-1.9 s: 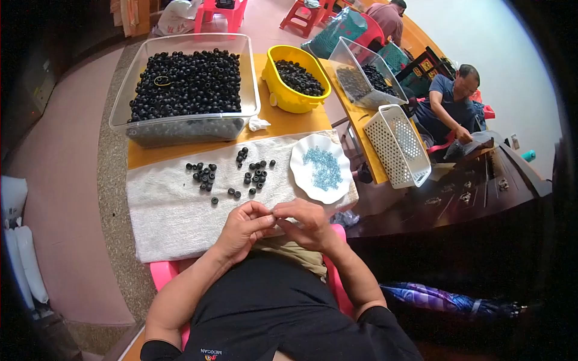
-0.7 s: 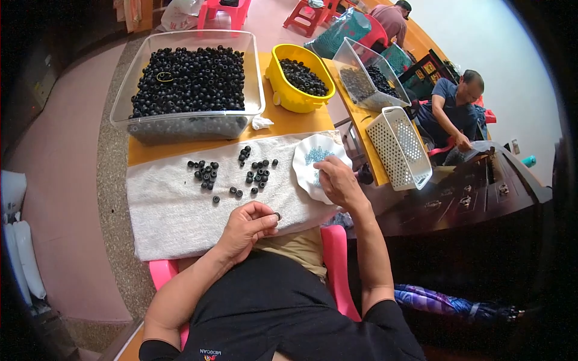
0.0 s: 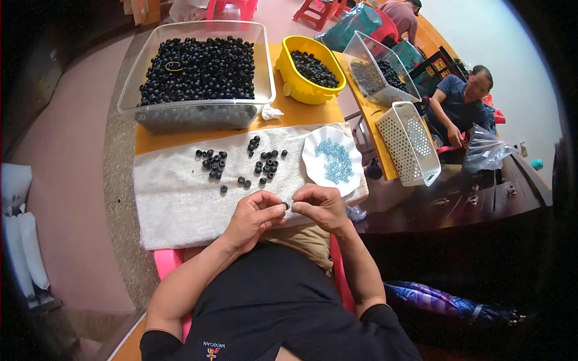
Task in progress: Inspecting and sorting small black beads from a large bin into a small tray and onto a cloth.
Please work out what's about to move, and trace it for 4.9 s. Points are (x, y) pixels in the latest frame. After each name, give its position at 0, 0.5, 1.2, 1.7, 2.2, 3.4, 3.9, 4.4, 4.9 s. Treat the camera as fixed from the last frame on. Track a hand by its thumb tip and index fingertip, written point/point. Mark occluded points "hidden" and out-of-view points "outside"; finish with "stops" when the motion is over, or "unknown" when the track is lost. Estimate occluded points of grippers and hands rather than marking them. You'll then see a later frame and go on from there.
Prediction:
black bead: (285, 206) (289, 207) (277, 210) (279, 210) (282, 212) (276, 221) (277, 219) (277, 219) hidden
clear plastic bag of black parts: (486, 151) (486, 151) (486, 151) (486, 151) (452, 138) (425, 135) (435, 131) stops
left hand: (281, 206)/(279, 203) (284, 209)/(283, 205) (272, 203)/(270, 201) (273, 208)/(276, 199) (279, 210)/(281, 204) (274, 221)/(275, 216) stops
right hand: (295, 206)/(294, 202) (293, 207)/(290, 205) (279, 220)/(280, 199) (359, 198)/(363, 188) (447, 160)/(448, 155) (395, 136)/(392, 134) (408, 132)/(409, 138) (419, 128)/(417, 134) (420, 131)/(416, 132)

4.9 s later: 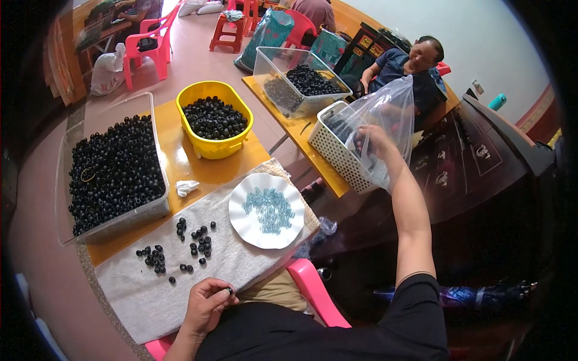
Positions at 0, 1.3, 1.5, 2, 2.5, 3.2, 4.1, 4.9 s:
clear plastic bag of black parts: (376, 129) (369, 126) (374, 129) (375, 130) (380, 136) (318, 212) stops
right hand: (358, 127)/(355, 128) (363, 120)/(362, 122) (371, 107)/(369, 107) (412, 92)/(412, 91) (409, 102)/(410, 100) (243, 289)/(237, 281) (260, 226)/(256, 220) (263, 207)/(263, 207)

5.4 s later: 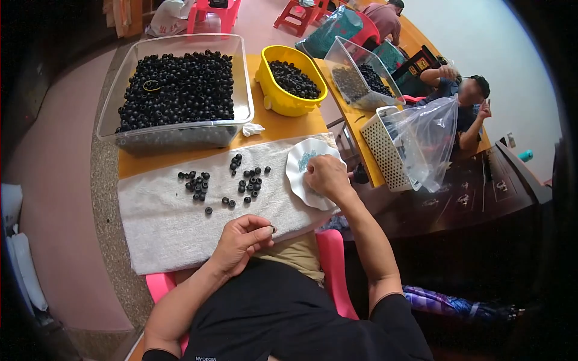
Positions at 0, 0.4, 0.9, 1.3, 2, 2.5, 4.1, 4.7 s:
tiny light blue piece: hidden hidden (288, 211) (279, 222) (277, 229) hidden hidden hidden
right hand: (311, 172)/(313, 171) (312, 175)/(313, 168) (292, 213)/(295, 211) (285, 224)/(288, 223) (284, 229)/(288, 229) (278, 236)/(274, 226) (280, 226)/(275, 226) (293, 213)/(291, 210)

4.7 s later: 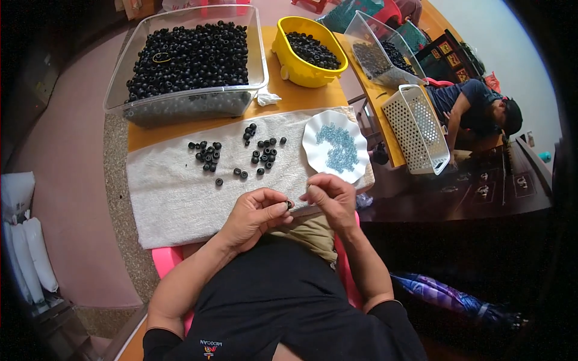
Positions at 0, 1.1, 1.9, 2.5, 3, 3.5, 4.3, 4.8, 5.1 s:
black bead: (289, 205) (297, 214) (298, 212) (299, 213) (297, 209) (289, 201) stops
small black insert: hidden hidden hidden hidden (236, 155) (288, 183) (281, 184) (284, 189) (287, 193)
left hand: (282, 206)/(285, 200) (292, 216)/(296, 210) (297, 215)/(298, 211) (298, 216)/(301, 210) (294, 212)/(297, 207) (284, 203)/(288, 187) (285, 205)/(291, 192) stops
right hand: (309, 188)/(308, 184) (244, 166)/(240, 158) (231, 162)/(229, 160) (223, 170)/(223, 166) (247, 159)/(240, 157) (292, 183)/(293, 181) (288, 191)/(286, 182) (287, 194)/(288, 185) (290, 196)/(292, 188)

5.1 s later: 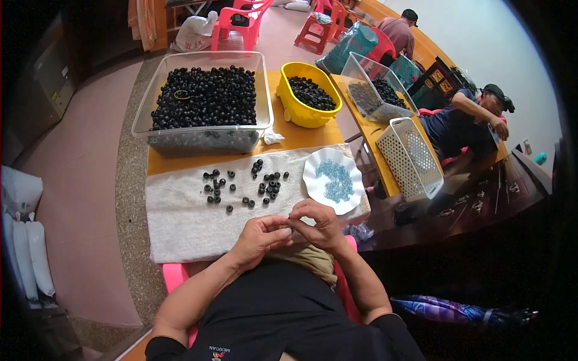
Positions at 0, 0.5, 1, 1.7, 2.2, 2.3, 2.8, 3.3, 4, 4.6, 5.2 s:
left hand: (286, 230)/(292, 221) (290, 236)/(294, 228) (288, 232)/(288, 223) (288, 231)/(288, 226) (284, 225)/(284, 221) (283, 225)/(284, 221) (284, 224)/(282, 221) (283, 221)/(283, 217) stops
right hand: (292, 222)/(293, 215) (295, 226)/(296, 221) (299, 230)/(299, 225) (297, 232)/(295, 227) (292, 226)/(291, 219) (294, 225)/(293, 216) (294, 227)/(294, 216) (288, 226)/(293, 212) (288, 227)/(291, 210) (287, 226)/(288, 209) (320, 140)/(319, 132)

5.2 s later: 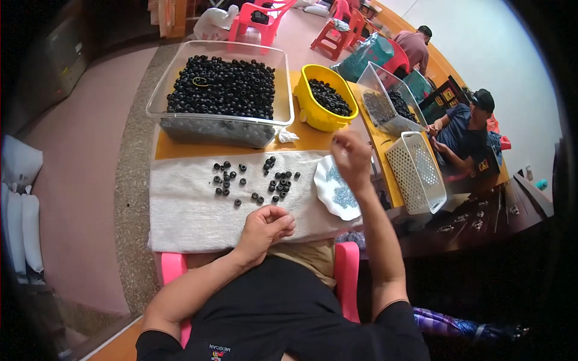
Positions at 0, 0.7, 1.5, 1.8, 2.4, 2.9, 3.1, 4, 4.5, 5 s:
black bead: (227, 184) (233, 176) (251, 180) (275, 199) (284, 208) (290, 215) (288, 215) (294, 219) (294, 219) (299, 223)
tiny light blue piece: hidden hidden hidden hidden hidden hidden hidden hidden (331, 179) (305, 221)
small black insert: hidden hidden hidden hidden (278, 189) (261, 186) stops
left hand: (290, 216)/(288, 216) (302, 229)/(302, 228) (288, 211)/(292, 210) (269, 198)/(282, 203) (281, 208)/(285, 204) (286, 214)/(288, 211) (286, 215)/(287, 210) (291, 220)/(291, 215) (291, 221)/(292, 217) (295, 225)/(296, 220)
right hand: (337, 143)/(337, 135) (241, 179)/(237, 172) (261, 186)/(254, 176) (286, 204)/(280, 195) (285, 190)/(284, 185) (266, 186)/(265, 180) (302, 180)/(302, 174) (332, 183)/(332, 182) (336, 186)/(334, 180) (307, 223)/(307, 219)

